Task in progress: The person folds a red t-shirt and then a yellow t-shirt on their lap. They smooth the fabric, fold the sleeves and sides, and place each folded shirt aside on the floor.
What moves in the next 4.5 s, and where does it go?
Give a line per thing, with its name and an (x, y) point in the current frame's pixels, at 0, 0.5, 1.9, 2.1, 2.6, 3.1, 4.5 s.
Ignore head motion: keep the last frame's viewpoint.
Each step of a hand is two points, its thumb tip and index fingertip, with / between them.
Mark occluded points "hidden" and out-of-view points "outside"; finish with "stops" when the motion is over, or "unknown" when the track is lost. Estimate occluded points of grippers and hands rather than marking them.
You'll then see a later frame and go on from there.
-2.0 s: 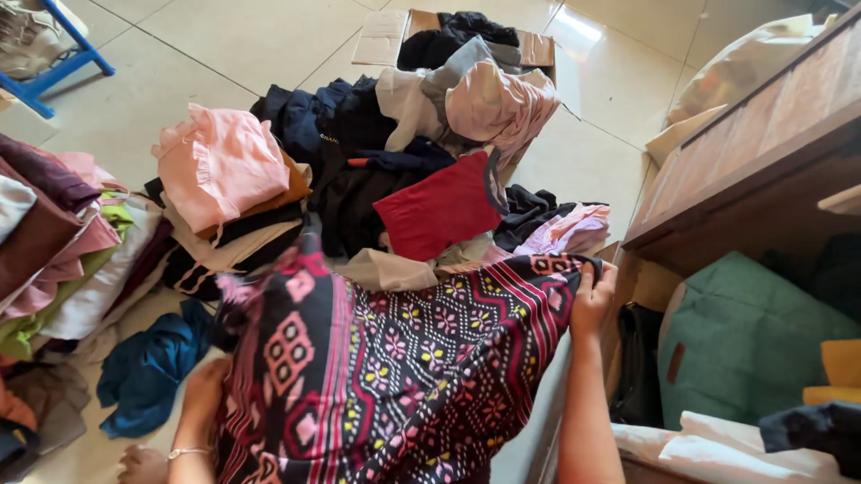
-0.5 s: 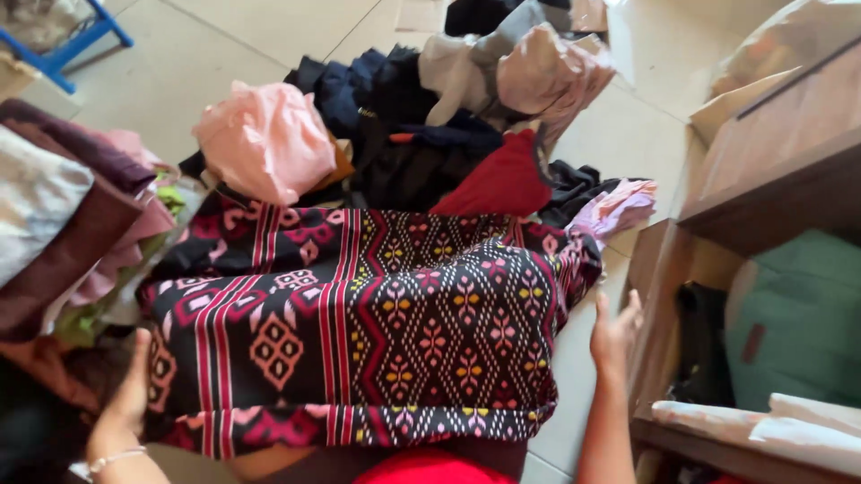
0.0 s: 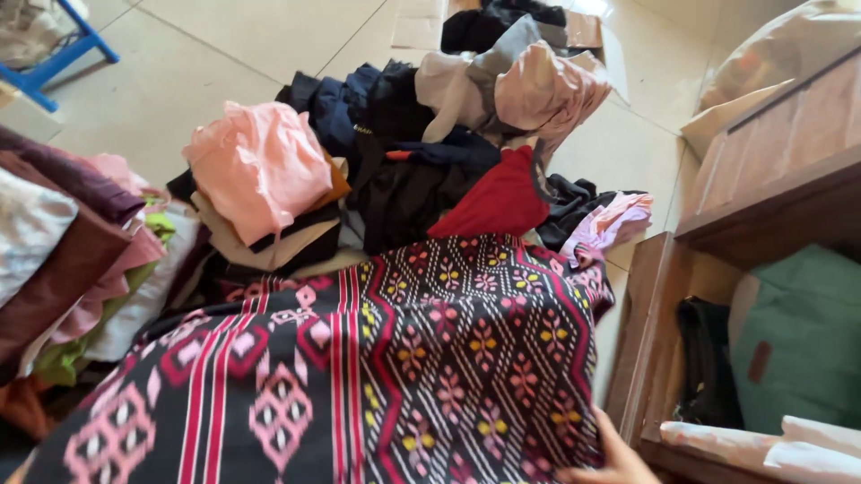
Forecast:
black and pink patterned cloth: (350, 383) (368, 371) (368, 371) (368, 371) (368, 371) (368, 371) (416, 320)
red t-shirt with white trim: (498, 199) (498, 199) (485, 384) (489, 385) (499, 340) (515, 329) (526, 340)
crumpled beige garment: (507, 209) (507, 209) (507, 209) (507, 209) (507, 209) (507, 209) (503, 161)
right hand: (561, 474)/(578, 400) (589, 400)/(612, 354) (595, 454)/(567, 421) (570, 414)/(566, 387) (588, 359)/(586, 347) (589, 413)/(596, 388) (446, 195)/(458, 201)

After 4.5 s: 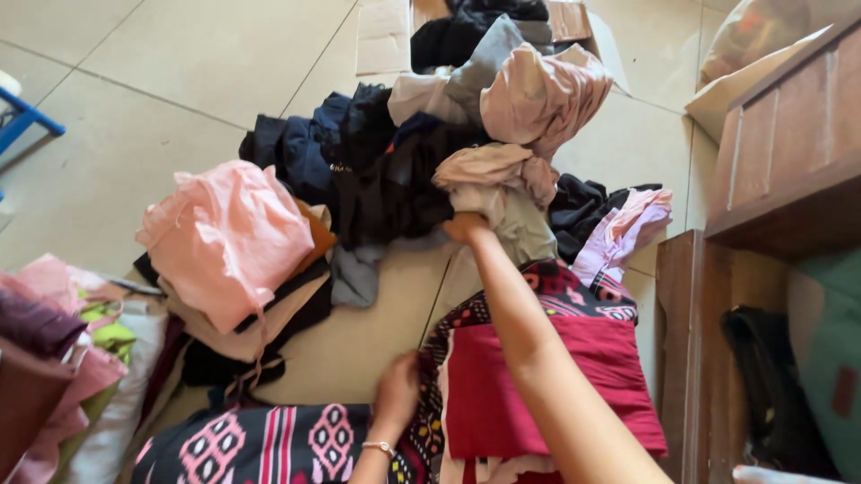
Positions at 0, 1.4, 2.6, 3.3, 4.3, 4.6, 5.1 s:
black and pink patterned cloth: (424, 417) outside stops
red t-shirt with white trim: (552, 383) (589, 383) (439, 468) (373, 456) (363, 434) (369, 444) (370, 433)
crumpled beige garment: (495, 177) (484, 200) stops
left hand: (410, 365)/(420, 355) (478, 405)/(453, 393) outside outside (23, 481)/outside (127, 475)/(103, 456) outside
right hand: (439, 224)/(452, 226) (709, 368)/(785, 359) (841, 426)/(832, 430) (527, 376)/(527, 348) (578, 305)/(586, 325) (550, 296)/(561, 287) (556, 422)/(589, 430)

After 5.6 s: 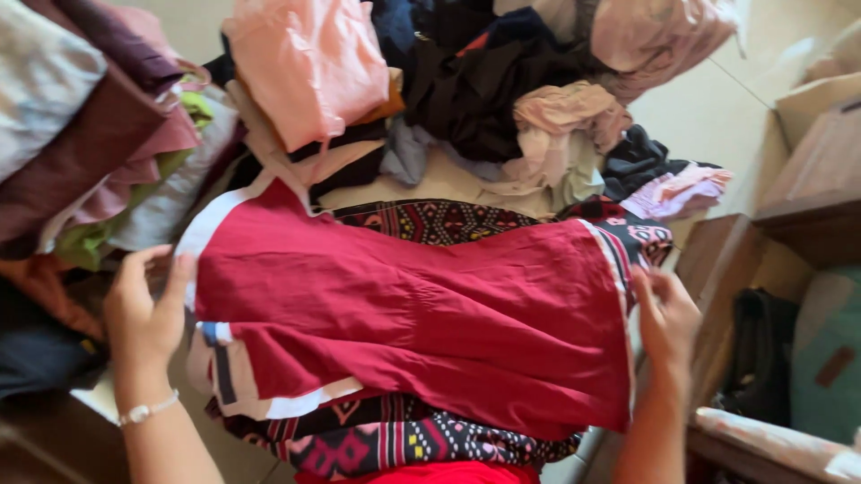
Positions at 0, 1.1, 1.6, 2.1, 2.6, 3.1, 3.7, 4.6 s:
red t-shirt with white trim: (417, 312) (431, 257) (435, 289) (448, 303) (448, 330) (439, 336) (438, 298) (438, 305)
left hand: (187, 258)/(169, 252) (238, 170)/(224, 155) (309, 354)/(314, 266) (307, 387)/(305, 383) (248, 333)/(237, 353) (265, 330)/(249, 336) (214, 266)/(167, 257) (248, 424)/(251, 388)
right hand: (633, 275)/(636, 279) (631, 209)/(642, 210) (614, 343)/(630, 335) (614, 406)/(615, 386) (657, 374)/(660, 344) (625, 262)/(659, 297) (646, 250)/(660, 257) (650, 405)/(638, 372)

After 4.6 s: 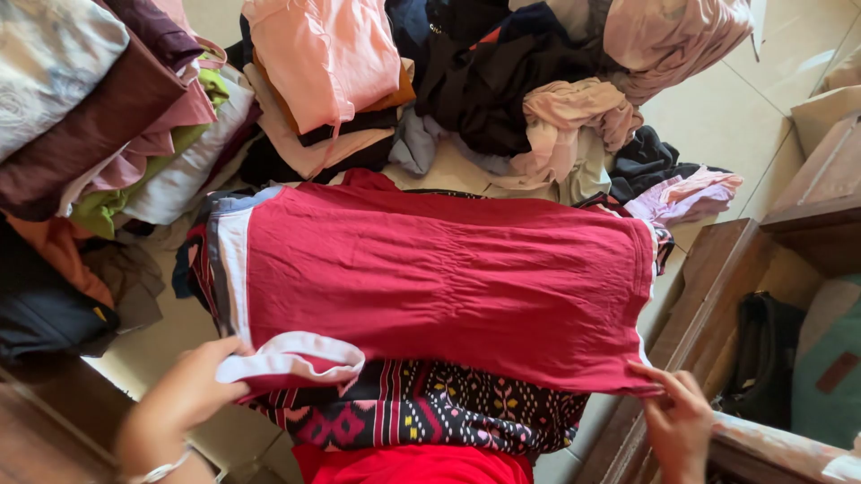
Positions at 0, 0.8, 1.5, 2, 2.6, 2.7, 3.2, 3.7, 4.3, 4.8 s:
red t-shirt with white trim: (437, 289) (439, 211) (445, 250) (445, 230) (446, 195) (437, 223) (437, 261) (432, 269) (432, 281) (438, 282)
left hand: (247, 394)/(251, 360) (224, 153)/(280, 177) (236, 191)/(231, 199) (227, 162)/(224, 140) (201, 129)/(186, 92) (181, 180)/(168, 142) (194, 273)/(175, 265) (188, 296)/(164, 279) (193, 302)/(198, 294) (320, 264)/(284, 224)
right hand: (644, 398)/(633, 365) (663, 246)/(652, 244) (671, 271)/(672, 261) (683, 239)/(682, 231) (690, 213)/(703, 201) (681, 244)/(699, 231) (660, 285)/(672, 274) (644, 318)/(644, 308) (664, 324)/(673, 311) (357, 214)/(357, 201)

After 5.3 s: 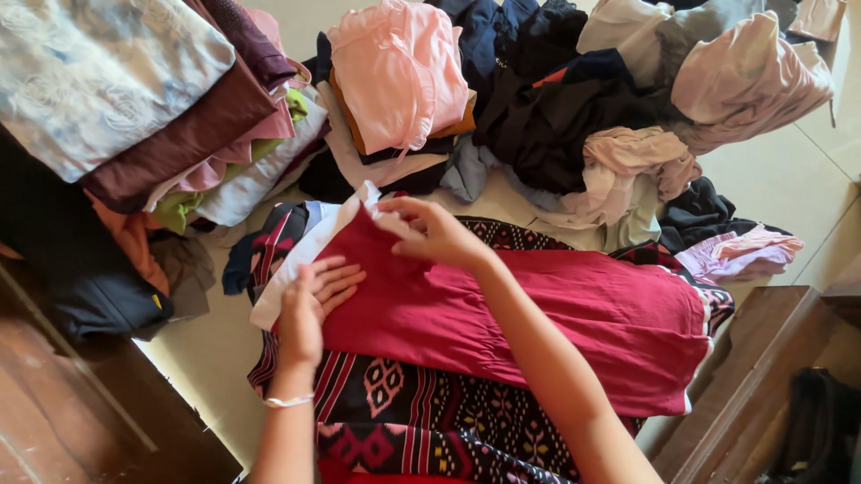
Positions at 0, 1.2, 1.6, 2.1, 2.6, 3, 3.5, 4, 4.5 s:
red t-shirt with white trim: (484, 309) (483, 306) (488, 304) (494, 297) (505, 275) (488, 319) (493, 319) (488, 290) (490, 290)
left hand: (302, 265)/(345, 259) (319, 281)/(322, 215) (406, 211)/(389, 202) (411, 205)/(405, 197) (370, 155)/(341, 138) (315, 293)/(319, 283) (355, 207)/(333, 212) (311, 171)/(302, 178) (315, 172)/(304, 178)
right hand: (387, 252)/(377, 218) (549, 289)/(521, 273) (626, 257)/(651, 265) (670, 227)/(686, 186) (768, 307)/(772, 309) (720, 384)/(712, 368) (702, 295)/(720, 313) (742, 275)/(731, 291) (724, 275)/(721, 296)

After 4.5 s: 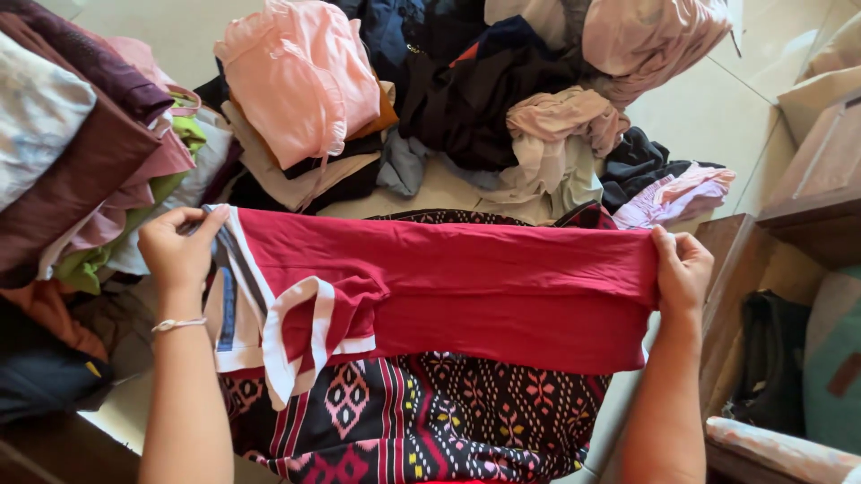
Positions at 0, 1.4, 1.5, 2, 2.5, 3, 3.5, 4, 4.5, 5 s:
left hand: (225, 206)/(214, 215) (266, 253)/(248, 205) (263, 265)/(270, 233) (306, 358)/(289, 344) (278, 357)/(282, 347) (250, 326)/(252, 335) (251, 229)/(231, 233) (276, 240)/(302, 229) (326, 296)/(328, 271) (329, 315)/(327, 269)
right hand: (656, 229)/(657, 250) (599, 268)/(606, 241) (590, 268)/(606, 237) (358, 317)/(329, 305) (353, 328)/(352, 337) (367, 364)/(332, 330) (327, 379)/(276, 374) (298, 364)/(275, 346) (413, 289)/(401, 281) (422, 302)/(407, 283)

